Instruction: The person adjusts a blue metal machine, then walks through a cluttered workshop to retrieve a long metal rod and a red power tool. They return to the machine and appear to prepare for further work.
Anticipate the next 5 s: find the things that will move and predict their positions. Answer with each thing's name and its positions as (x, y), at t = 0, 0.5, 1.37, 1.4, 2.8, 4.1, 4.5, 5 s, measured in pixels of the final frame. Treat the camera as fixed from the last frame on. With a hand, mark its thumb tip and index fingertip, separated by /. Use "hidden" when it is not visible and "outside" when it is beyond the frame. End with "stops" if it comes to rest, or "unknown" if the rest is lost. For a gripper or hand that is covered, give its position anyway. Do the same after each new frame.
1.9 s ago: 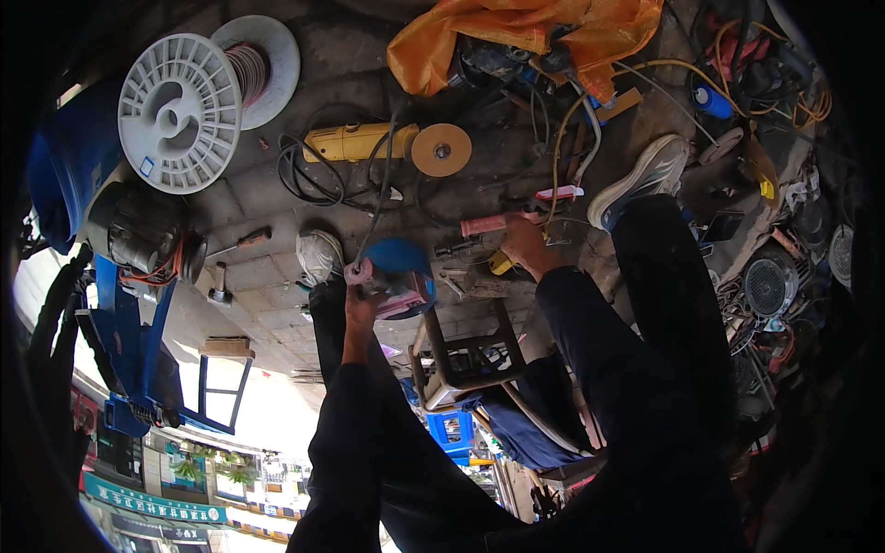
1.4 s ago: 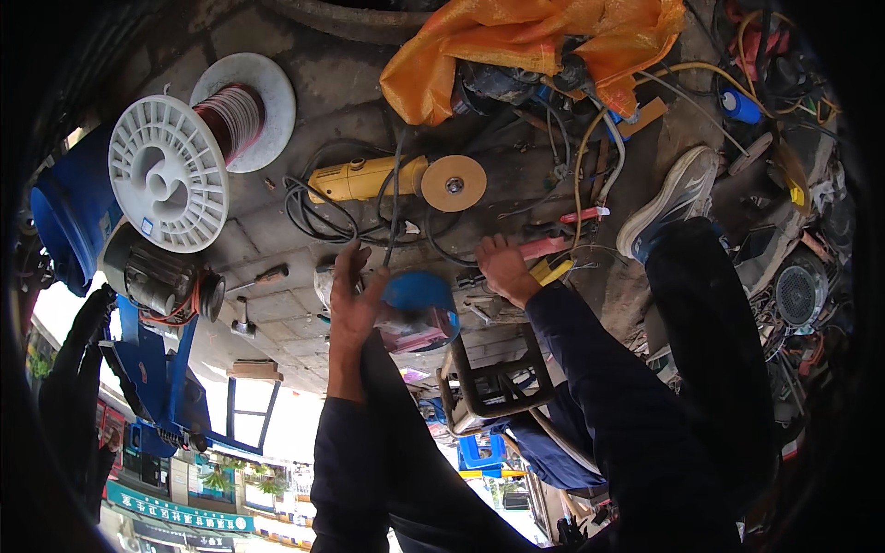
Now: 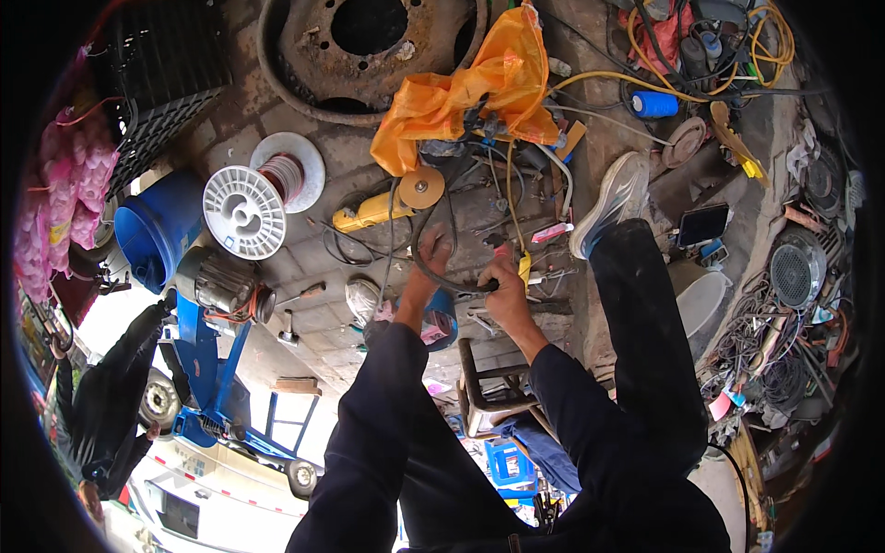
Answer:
red welding electrode holder with black cable: (501, 254) (509, 255) (525, 255) (525, 256) (517, 255) (529, 351) (558, 345) (556, 348)
left hand: (447, 243)/(440, 225) (450, 304)/(456, 290) (450, 358)/(473, 347) (448, 358)/(472, 347) (493, 279)/(493, 269) (488, 341)/(501, 353) (401, 122)/(387, 100) (471, 95)/(474, 79)
right hand: (494, 288)/(487, 281) (512, 284)/(512, 278) (516, 283)/(511, 278) (512, 282)/(508, 278) (518, 291)/(515, 287) (472, 359)/(483, 352) (479, 360)/(497, 355) (474, 363)/(489, 359)

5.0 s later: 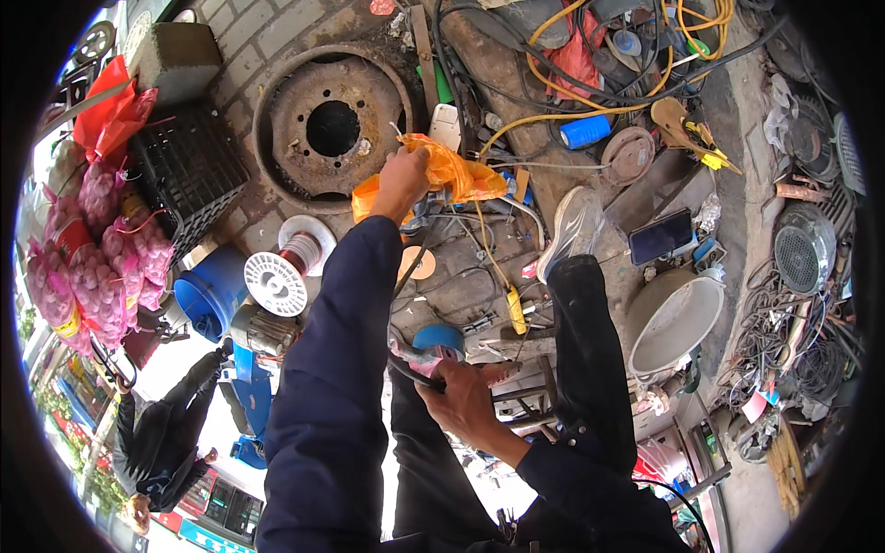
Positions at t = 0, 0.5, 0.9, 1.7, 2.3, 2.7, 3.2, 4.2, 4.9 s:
red welding electrode holder with black cable: (491, 373) (483, 383) (481, 385) (470, 348) (471, 347) (476, 334) (484, 320) (484, 332) (487, 334)
orange plastic bag with a power drill inside: (436, 177) (371, 236) (354, 238) (354, 256) (353, 255) (345, 280) (400, 376) (465, 309) (451, 306)
left hand: (421, 171)/(422, 156) (353, 256)/(344, 240) (365, 259)/(350, 227) (368, 250)/(351, 248) (365, 241)/(347, 245) (342, 288)/(323, 286) (395, 385)/(380, 381) (463, 308)/(454, 308) (452, 324)/(444, 320)
right hand: (420, 384)/(436, 382) (423, 388)/(436, 384) (423, 392)/(435, 391) (444, 363)/(458, 359) (450, 361)/(465, 364) (452, 347)/(469, 352) (458, 335)/(474, 336) (473, 365)/(484, 360) (455, 381)/(458, 373)

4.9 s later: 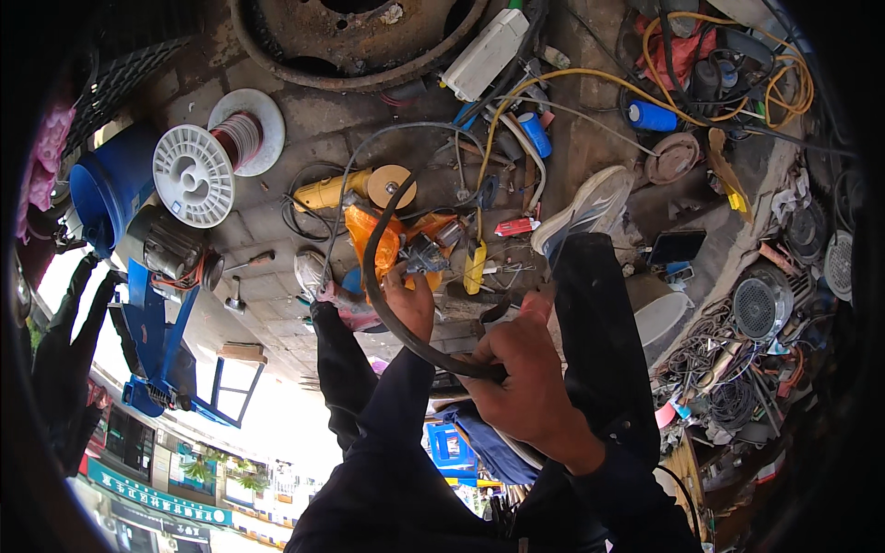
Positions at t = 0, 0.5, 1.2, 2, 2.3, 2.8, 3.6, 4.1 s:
red welding electrode holder with black cable: (534, 312) (570, 307) (558, 291) (512, 301) (527, 292) (587, 321) (569, 320) (485, 340)
black welding ground cable with metal end: hidden hidden hidden hidden hidden hidden (416, 190) (428, 277)
left hand: (413, 271)/(402, 264) (387, 144)/(386, 144) (483, 221)/(471, 217) (399, 339)/(403, 345) (407, 336)/(407, 337) (331, 199)/(338, 194) (451, 164)/(437, 161) (360, 271)/(360, 278)
right hand: (471, 370)/(487, 363) (486, 373)/(501, 358) (490, 365)/(512, 363) (488, 353)/(504, 351) (493, 352)/(508, 350) (491, 380)/(500, 361) (466, 380)/(472, 362) (388, 377)/(402, 361)

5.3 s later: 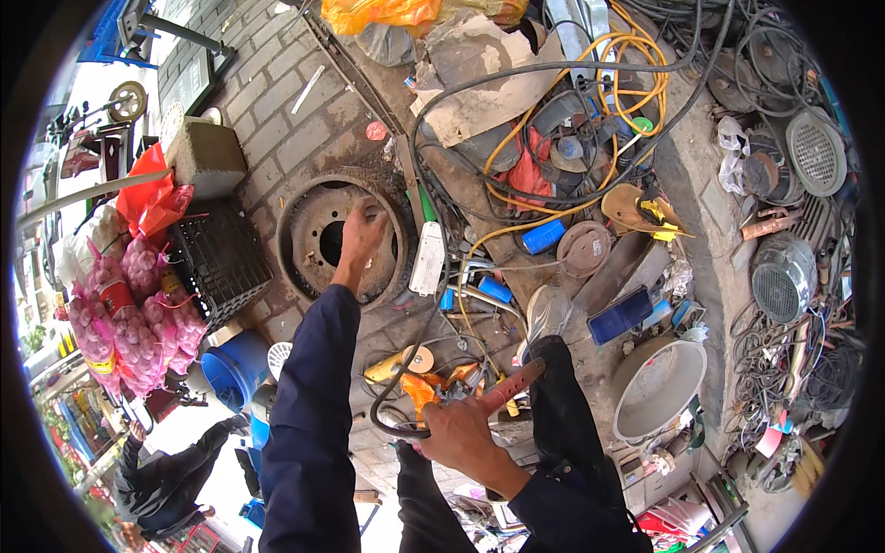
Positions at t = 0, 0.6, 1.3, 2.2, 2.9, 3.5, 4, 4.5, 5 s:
red welding electrode holder with black cable: (506, 388) (499, 386) (499, 396) (453, 552) outside outside outside hidden outside
black welding ground cable with metal end: (419, 187) (426, 158) (438, 170) hidden hidden hidden outside hidden hidden
left hand: (384, 216)/(374, 203) (429, 149)/(402, 129) (426, 181)/(404, 184) unknown
right hand: (427, 436)/(432, 422) (413, 426)/(416, 411) (428, 442)/(427, 422) outside/(378, 540) unknown

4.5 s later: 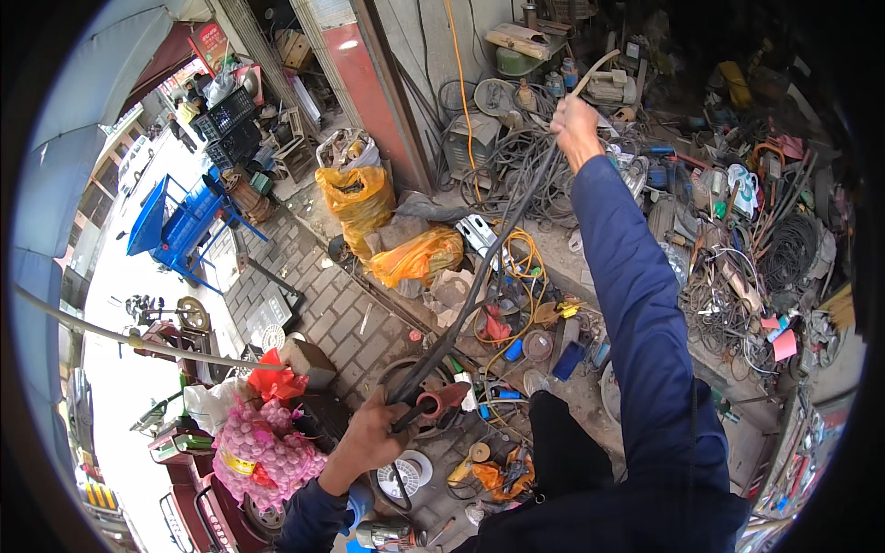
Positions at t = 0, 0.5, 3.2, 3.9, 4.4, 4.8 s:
red welding electrode holder with black cable: (442, 400) (441, 420) hidden outside outside outside
black welding ground cable with metal end: (429, 362) (424, 400) (360, 549) (383, 541) (381, 522) (371, 541)
left hand: (412, 432)/(413, 412) (404, 444)/(406, 427) outside/(397, 550) outside/(381, 547) outside outside
right hand: (568, 106)/(563, 111) (585, 221)/(584, 225) (409, 552)/(394, 538) (402, 539)/(391, 524) (387, 511)/(360, 508) (372, 530)/(357, 534)

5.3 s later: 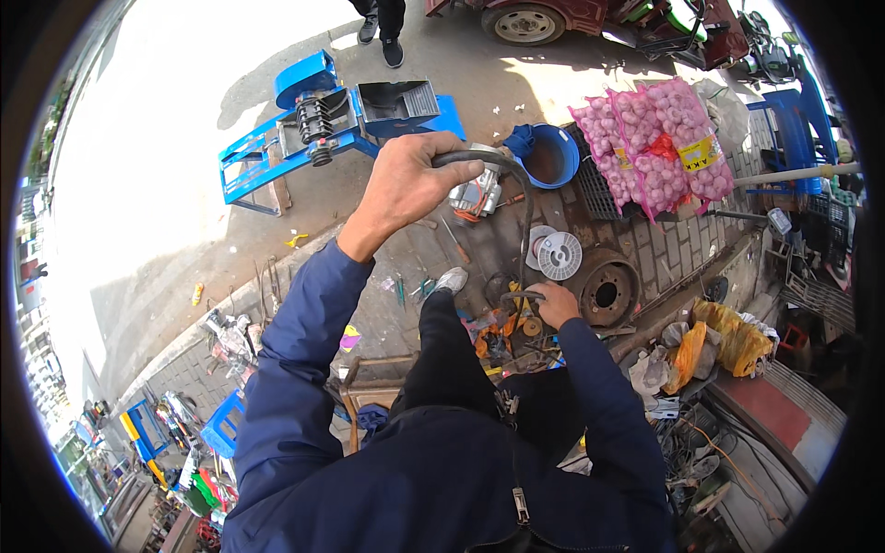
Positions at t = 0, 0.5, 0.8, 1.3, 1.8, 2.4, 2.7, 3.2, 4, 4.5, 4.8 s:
red welding electrode holder with black cable: (443, 222) (441, 164) (395, 161) (330, 160) (282, 161) (273, 188) (268, 185) (277, 188) (280, 198) (279, 205) (279, 210)
black welding ground cable with metal end: (517, 296) (493, 286) (569, 323) (560, 232) (471, 203) (411, 189) (412, 173) (396, 134) (322, 144) (304, 156) (307, 178)
left hand: (473, 166)/(461, 162) (513, 110)/(496, 103) (461, 152)/(450, 141) (376, 189)/(368, 177) (326, 213)/(316, 202) (306, 234)/(302, 222) (295, 232)/(293, 222) (304, 231)/(300, 223) (302, 240)/(297, 234) (298, 245)/(295, 239) (295, 254)/(291, 248)
right hand: (539, 303)/(529, 293) (548, 300)/(535, 291) (620, 336)/(614, 329) (579, 257)/(580, 250) (500, 232)/(505, 228) (412, 224)/(433, 221) (409, 182)/(428, 182) (406, 130)/(418, 135) (333, 151)/(329, 158) (315, 167)/(312, 173) (314, 185)/(315, 190)

